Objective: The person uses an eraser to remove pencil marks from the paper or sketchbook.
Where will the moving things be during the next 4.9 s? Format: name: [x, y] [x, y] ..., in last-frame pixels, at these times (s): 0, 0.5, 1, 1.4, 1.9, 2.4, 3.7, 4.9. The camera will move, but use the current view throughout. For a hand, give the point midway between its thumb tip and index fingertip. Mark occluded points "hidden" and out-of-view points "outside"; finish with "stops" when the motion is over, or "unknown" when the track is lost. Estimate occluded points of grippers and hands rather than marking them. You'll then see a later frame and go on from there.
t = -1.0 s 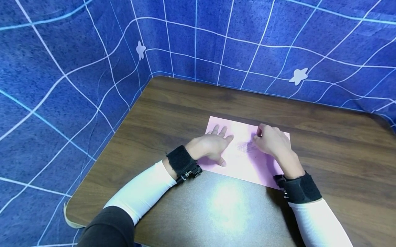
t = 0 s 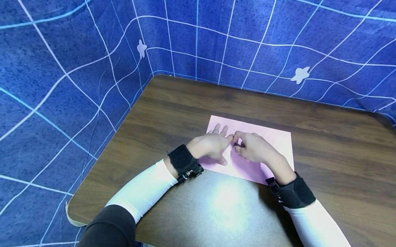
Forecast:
small dark eraser: [238, 145] [240, 146] [254, 146] [257, 146] [246, 145] [244, 146] [259, 140] [247, 146]
right hand: [230, 147] [233, 149] [247, 151] [252, 151] [240, 149] [237, 150] [249, 144] [242, 149]

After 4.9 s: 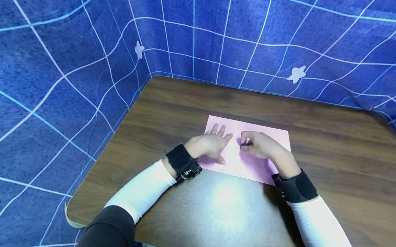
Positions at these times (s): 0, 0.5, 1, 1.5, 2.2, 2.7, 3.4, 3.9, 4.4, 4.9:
small dark eraser: [245, 145] [258, 146] [260, 145] [240, 142] [243, 144] [255, 145] [262, 145] [247, 142] [241, 143] [247, 144]
right hand: [239, 148] [252, 150] [255, 149] [234, 143] [235, 148] [249, 149] [255, 150] [239, 144] [233, 147] [240, 147]

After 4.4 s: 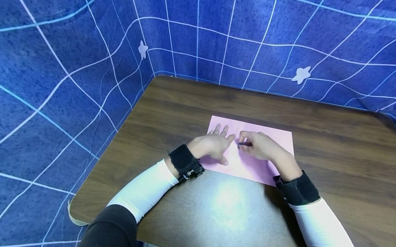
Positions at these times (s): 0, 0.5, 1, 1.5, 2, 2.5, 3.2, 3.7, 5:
small dark eraser: [244, 144] [250, 145] [265, 145] [265, 145] [252, 143] [244, 144] [249, 144] [260, 145] [253, 145]
right hand: [236, 147] [244, 148] [257, 150] [257, 150] [244, 146] [236, 147] [243, 148] [253, 150] [246, 149]

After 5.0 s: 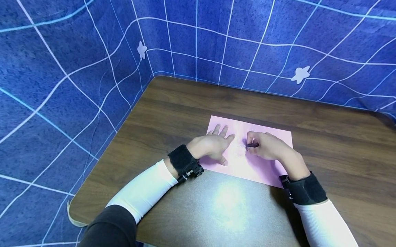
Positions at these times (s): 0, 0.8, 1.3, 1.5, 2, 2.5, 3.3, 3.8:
small dark eraser: [252, 145] [248, 142] [244, 143] [246, 143] [253, 144] [265, 145] [264, 143] [244, 144]
right hand: [245, 149] [240, 145] [236, 146] [238, 147] [246, 148] [258, 149] [256, 146] [236, 147]

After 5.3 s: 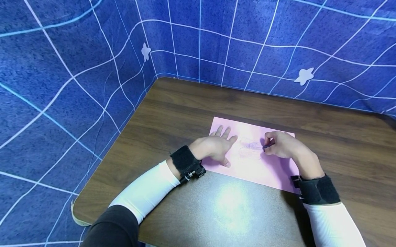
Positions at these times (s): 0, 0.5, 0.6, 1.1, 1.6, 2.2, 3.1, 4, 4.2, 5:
small dark eraser: [269, 145] [263, 141] [258, 141] [247, 146] [249, 145] [260, 146] [263, 143] [245, 146] [246, 145] [248, 144]
right hand: [261, 151] [255, 142] [250, 142] [240, 148] [244, 149] [254, 151] [255, 146] [239, 149] [240, 148] [242, 147]

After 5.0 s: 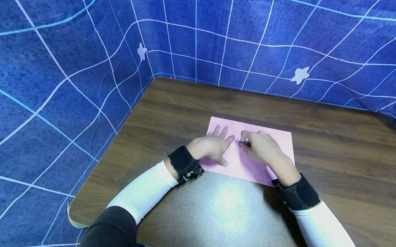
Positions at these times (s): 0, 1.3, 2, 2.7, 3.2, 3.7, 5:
small dark eraser: [245, 143] [244, 145] [244, 144] [259, 144] [268, 146] [259, 141] [258, 143]
right hand: [239, 146] [236, 149] [236, 147] [251, 150] [260, 151] [250, 144] [252, 147]

